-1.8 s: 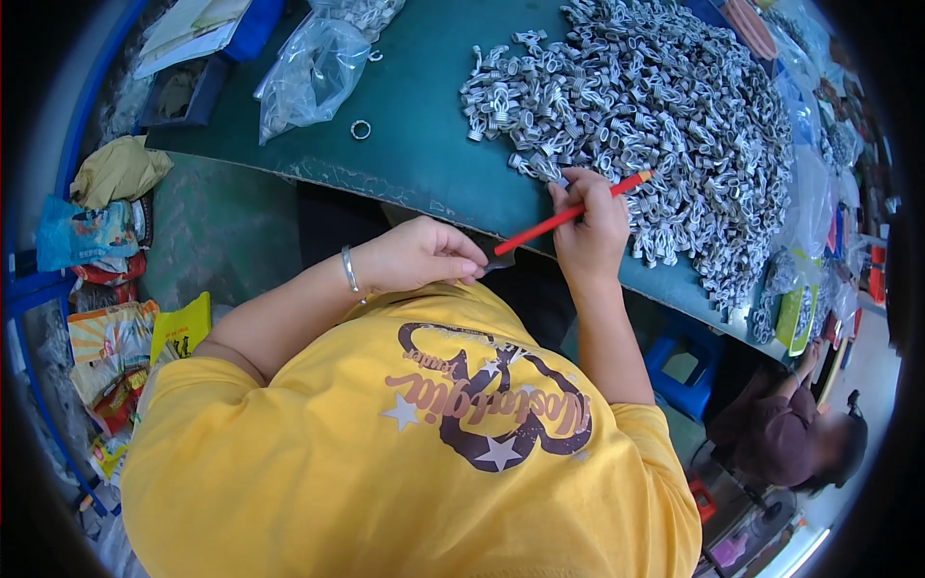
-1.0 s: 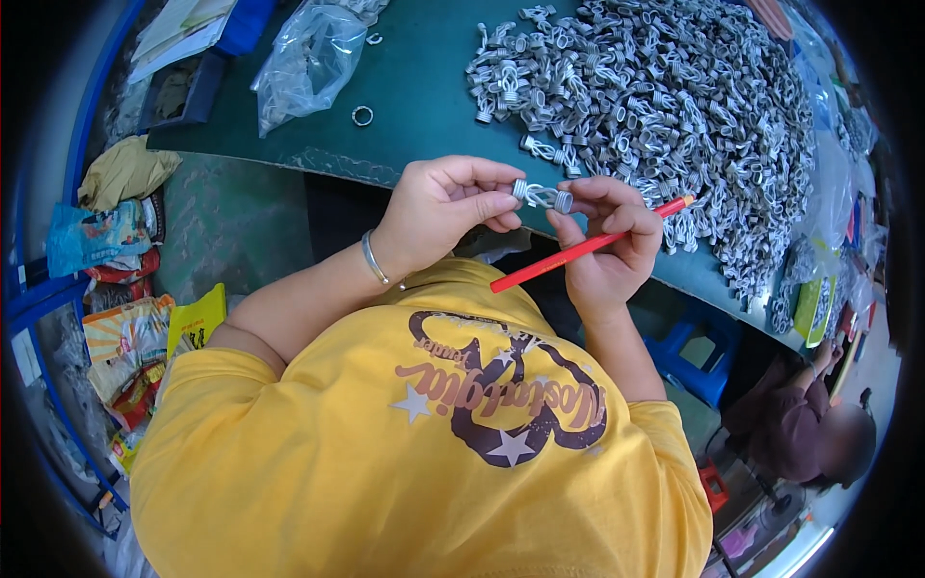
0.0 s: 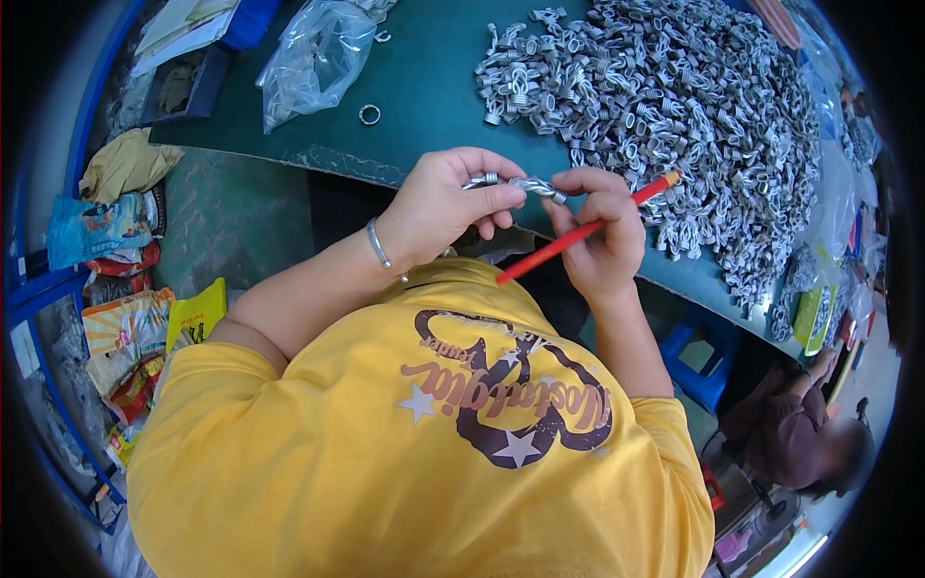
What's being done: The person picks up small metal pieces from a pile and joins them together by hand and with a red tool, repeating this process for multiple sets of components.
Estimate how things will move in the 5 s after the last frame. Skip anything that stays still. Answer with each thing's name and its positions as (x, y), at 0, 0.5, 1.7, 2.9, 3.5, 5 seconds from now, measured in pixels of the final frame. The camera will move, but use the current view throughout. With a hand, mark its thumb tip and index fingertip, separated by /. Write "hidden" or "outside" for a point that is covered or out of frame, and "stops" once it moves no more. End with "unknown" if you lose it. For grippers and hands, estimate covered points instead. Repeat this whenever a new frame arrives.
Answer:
red pencil: (588, 228) (581, 241) (622, 266) (627, 267) (615, 274) (658, 204)
small knot-shaped metal piece: hidden hidden (554, 205) (508, 206) (517, 198) (498, 179)
small knot-shaped metal piece: hidden hidden hidden (609, 212) (585, 220) (509, 188)
left hand: (517, 190)/(522, 180) (521, 209)/(529, 186) (529, 212)/(536, 192) (543, 225)/(539, 221) (555, 223)/(559, 209) (539, 198)/(537, 184)
right hand: (550, 203)/(584, 206) (552, 214)/(587, 215) (588, 210)/(614, 221) (620, 228)/(637, 244) (589, 235)/(628, 248) (644, 159)/(666, 175)

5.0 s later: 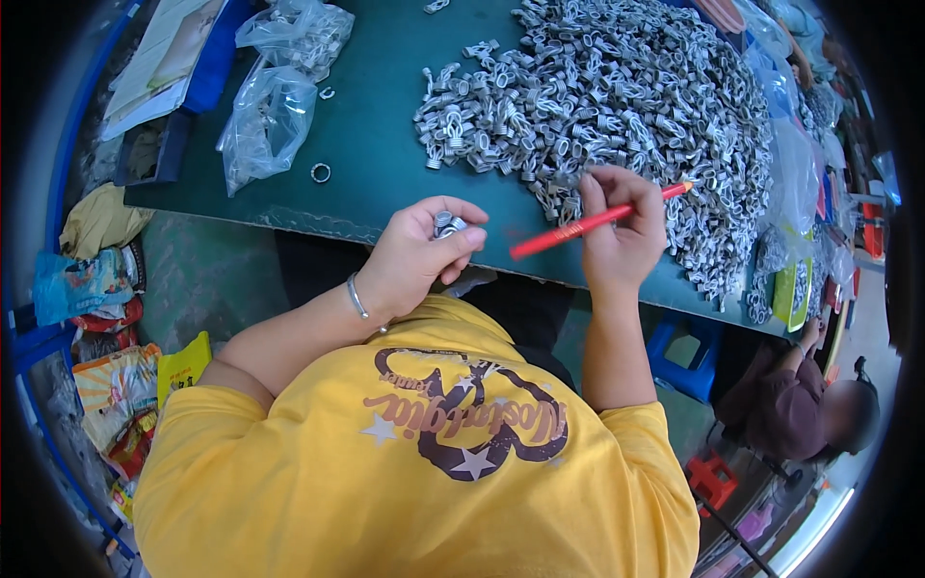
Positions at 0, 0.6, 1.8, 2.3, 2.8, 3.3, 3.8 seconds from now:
red pencil: (600, 220) (548, 267) (525, 205) (531, 259) (526, 271) (526, 137) (523, 161)
small knot-shaped metal piece: hidden hidden (480, 173) (473, 225) (477, 231) (428, 225) (421, 203)
left hand: (482, 234)/(481, 220) (487, 241)/(492, 220) (439, 270)/(451, 263) (454, 239)/(456, 214) (456, 231)/(466, 212) (454, 223)/(446, 230) (445, 205)/(443, 201)
right hand: (580, 179)/(604, 191) (519, 239)/(554, 241) (499, 177)/(525, 180) (501, 223)/(524, 218) (486, 251)/(530, 247) (504, 128)/(527, 121) (516, 144)/(519, 142)

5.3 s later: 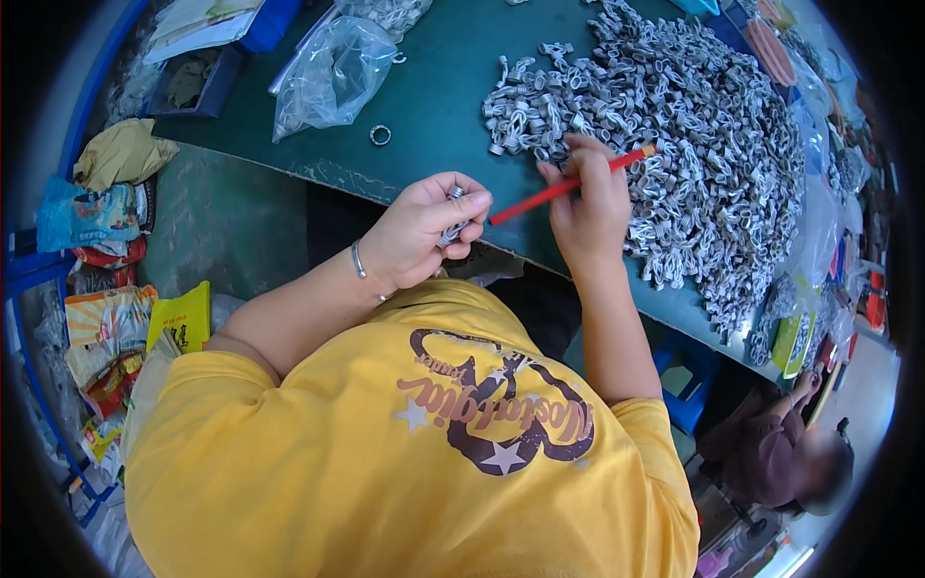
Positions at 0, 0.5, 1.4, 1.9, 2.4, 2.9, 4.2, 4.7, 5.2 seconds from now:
red pencil: (572, 184) (562, 224) (581, 270) (580, 246) (565, 166) (566, 261) (555, 218) (579, 226) (587, 262)
small knot-shaped metal piece: (455, 194) (469, 188) (468, 211) hidden hidden hidden hidden hidden hidden
small knot-shaped metal piece: (452, 231) (468, 221) (479, 223) hidden hidden hidden hidden hidden hidden
small knot-shaped metal piece: hidden (527, 181) (538, 226) (447, 270) hidden hidden hidden hidden hidden
small knot-shaped metal piece: hidden hidden hidden hidden (543, 134) (533, 222) (462, 201) (469, 205) (469, 197)
small knot-shaped metal piece: hidden hidden hidden hidden hidden hidden (509, 170) (509, 170) (533, 209)
left hand: (481, 193)/(483, 198) (495, 192)/(503, 183) (510, 238)/(512, 214) (452, 246)/(468, 247) (466, 286)/(475, 265) (501, 219)/(509, 204) (490, 199)/(497, 197) (501, 213)/(507, 193) (510, 213)/(519, 186)
right hand: (548, 167)/(573, 169) (538, 189)/(563, 201) (551, 241)/(589, 244) (557, 213)/(578, 222) (543, 154)/(560, 147) (545, 224)/(569, 226) (542, 203)/(551, 199) (570, 188)/(587, 204) (557, 218)/(585, 227)

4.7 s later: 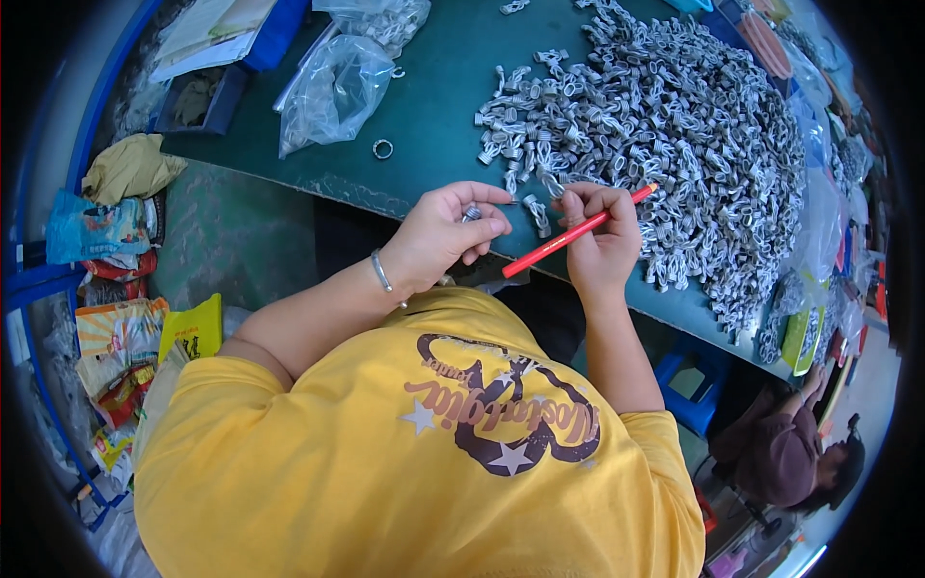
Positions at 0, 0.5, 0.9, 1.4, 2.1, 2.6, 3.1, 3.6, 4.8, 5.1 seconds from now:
red pencil: (580, 231) (587, 266) (584, 271) (572, 288) (546, 266) (566, 276) (567, 254) (568, 274) (541, 226) (550, 233)
small knot-shaped metal piece: (471, 214) (469, 206) (469, 216) (467, 256) (481, 244) (488, 255) (434, 277) hidden hidden hidden
small knot-shaped metal piece: (536, 215) (532, 216) (541, 221) (522, 240) (495, 243) (508, 250) (446, 270) hidden hidden hidden
small knot-shaped metal piece: (551, 184) (551, 184) (551, 184) (551, 184) (551, 184) (551, 184) (551, 184) (522, 234) (463, 219) (449, 215)
left hand: (502, 221)/(508, 201) (510, 221)/(518, 194) (511, 234)/(522, 205) (504, 216)/(526, 212) (505, 195)/(517, 205) (516, 204)/(523, 217) (457, 249)/(467, 254) (505, 242)/(509, 226) (472, 210)/(487, 221) (481, 209)/(484, 204)
right hand: (569, 193)/(586, 209) (556, 224)/(584, 231) (549, 240)/(595, 242) (525, 251)/(577, 257) (503, 250)/(538, 249) (518, 249)/(560, 259) (544, 245)/(569, 235) (536, 250)/(571, 253) (517, 206)/(537, 208) (527, 201)/(550, 208)

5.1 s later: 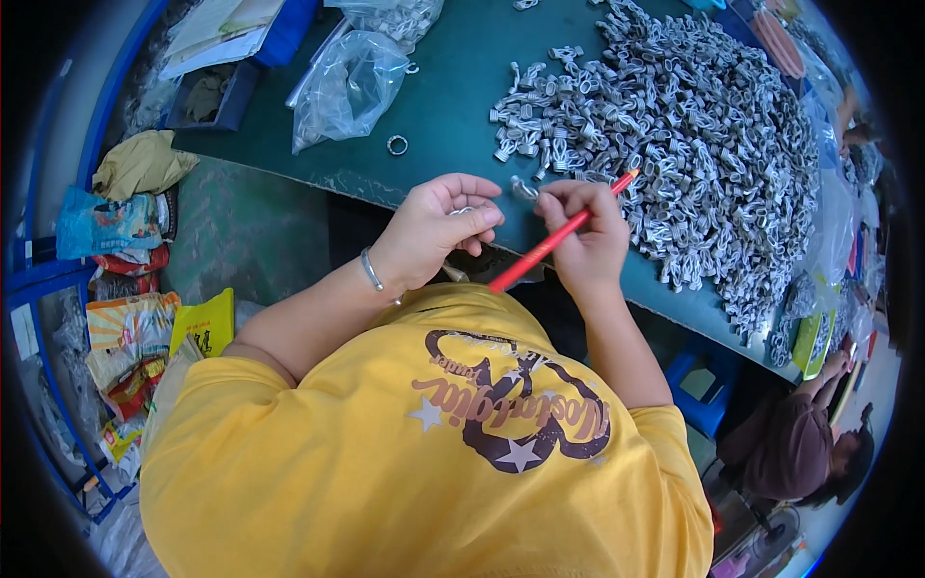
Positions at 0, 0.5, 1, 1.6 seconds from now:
red pencil: (565, 231) (571, 266) (584, 285) (573, 189)
small knot-shaped metal piece: (462, 212) (486, 228) hidden hidden
small knot-shaped metal piece: (525, 189) (536, 232) (539, 233) hidden
left hand: (495, 207)/(498, 201) (523, 245)/(531, 220) (514, 226)/(529, 221) (481, 259)/(487, 248)
right hand: (542, 199)/(565, 206) (541, 239)/(572, 244) (536, 250)/(590, 257) (562, 176)/(574, 171)

